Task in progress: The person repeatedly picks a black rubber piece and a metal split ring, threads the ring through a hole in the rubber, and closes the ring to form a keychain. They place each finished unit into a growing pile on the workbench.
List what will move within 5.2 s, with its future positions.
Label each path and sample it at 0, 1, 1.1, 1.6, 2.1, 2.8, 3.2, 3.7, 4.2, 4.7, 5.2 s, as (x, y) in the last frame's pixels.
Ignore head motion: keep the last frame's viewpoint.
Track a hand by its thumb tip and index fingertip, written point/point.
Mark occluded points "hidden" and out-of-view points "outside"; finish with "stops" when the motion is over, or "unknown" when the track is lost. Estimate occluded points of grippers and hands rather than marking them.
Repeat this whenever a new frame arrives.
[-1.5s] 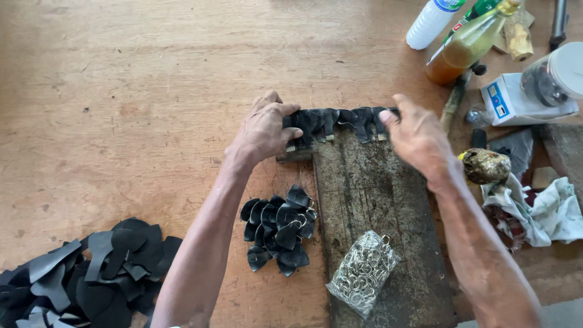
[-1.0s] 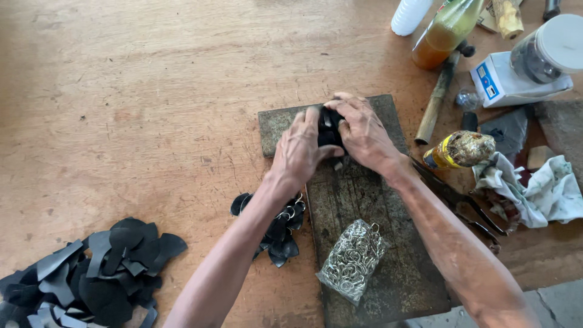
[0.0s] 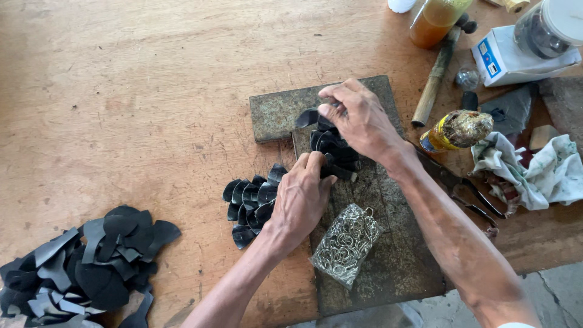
small stack of black rubber pieces: (314, 118) (335, 122) (339, 117) (332, 110) stops
black rubber piece: hidden hidden hidden hidden (346, 160) (354, 183) (344, 197) (322, 164) (322, 164) (328, 171) (324, 165)
pile of black rubber keychains with rings: (252, 205) (252, 205) (252, 205) (252, 205) (246, 181) (242, 185) stops
left hand: (333, 177)/(321, 163) (329, 195)/(335, 173) (321, 189)/(336, 168) (322, 199)/(317, 166) (281, 183)/(277, 157) (345, 187)/(341, 168) (329, 197)/(325, 187) (365, 245)/(329, 196) (351, 232)/(330, 195) (328, 180)/(324, 159) (321, 168)/(315, 160)
right hand: (322, 111)/(323, 100) (341, 119)/(338, 111) (343, 109)/(343, 101) (340, 165)/(339, 150) (347, 160)/(346, 151) (364, 168)/(362, 151) (381, 210)/(374, 196) (374, 220)/(369, 203) (370, 218)/(360, 200) (352, 205)/(359, 194) (353, 201)/(359, 192)

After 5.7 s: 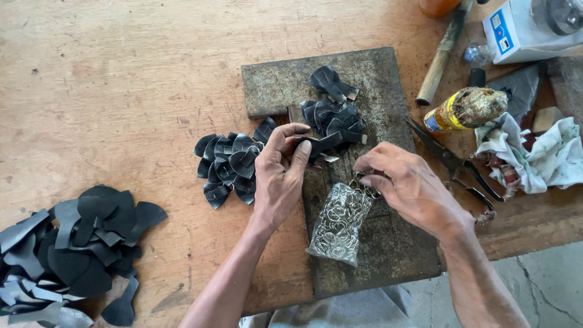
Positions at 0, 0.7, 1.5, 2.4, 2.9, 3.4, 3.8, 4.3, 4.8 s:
black rubber piece: (318, 144) (313, 146) (311, 152) (312, 152) (312, 168) (317, 165) (319, 150) (322, 157) (321, 148)
metal ring: (359, 174) (341, 140) (337, 146) (330, 152) (330, 158) (325, 160) (328, 152) (332, 155) (335, 149)
left hand: (308, 145)/(308, 132) (314, 152)/(309, 135) (313, 155)/(310, 138) (321, 157)/(317, 142) (338, 173)/(330, 148) (331, 173)/(324, 148) (325, 163)/(316, 135) (341, 175)/(324, 159) (328, 163)/(328, 151)
right hand: (361, 182)/(359, 167) (348, 138)/(346, 134) (339, 160)/(342, 140) (336, 160)/(338, 142) (341, 156)/(338, 146) (346, 155)/(345, 146) (365, 135)/(351, 133) (340, 157)/(336, 143) (338, 161)/(331, 144)

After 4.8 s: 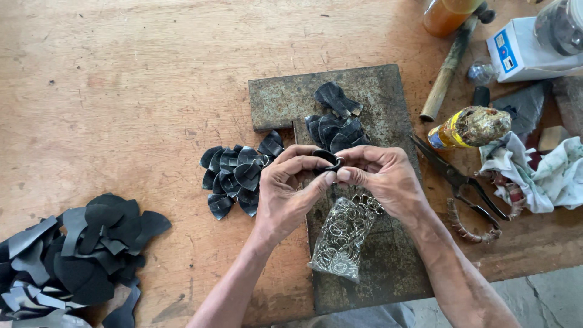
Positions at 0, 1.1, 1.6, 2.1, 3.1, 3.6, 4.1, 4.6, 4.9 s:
black rubber piece: (325, 161) (335, 161) (343, 152) (345, 150) (349, 157) (340, 162) (331, 163) (326, 171) (321, 170)
metal ring: (339, 162) (352, 157) (358, 150) (362, 147) (366, 152) (355, 157) (344, 159) (339, 165) (336, 167)
left hand: (332, 176)/(331, 164) (325, 168)/(318, 138) (298, 149)/(298, 133) (297, 150)/(300, 135) (315, 157)/(340, 152) (330, 173)/(335, 159) (330, 174)/(332, 161) (324, 176)/(323, 168) (323, 173)/(324, 166)
right hand: (342, 174)/(335, 156) (351, 164)/(350, 154) (356, 157)/(354, 148) (361, 153)/(361, 147) (358, 156)/(361, 150) (350, 165)/(350, 157) (342, 170)/(345, 156) (347, 172)/(347, 170) (346, 172)/(337, 162)

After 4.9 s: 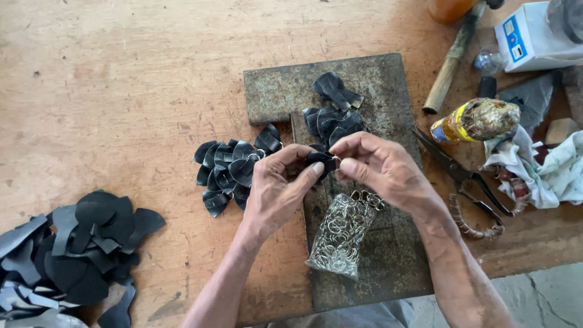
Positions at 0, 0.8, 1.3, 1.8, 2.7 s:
black rubber piece: (320, 164) (315, 185) (327, 163) (270, 147) hidden
metal ring: (335, 161) hidden hidden (284, 146) hidden
left hand: (322, 167)/(323, 160) (325, 180)/(325, 183) (312, 160)/(324, 156) (270, 142)/(274, 136) (298, 162)/(307, 144)
right hand: (346, 166)/(337, 155) (326, 188)/(336, 187) (342, 168)/(344, 158) (355, 189)/(358, 177) (346, 178)/(342, 166)

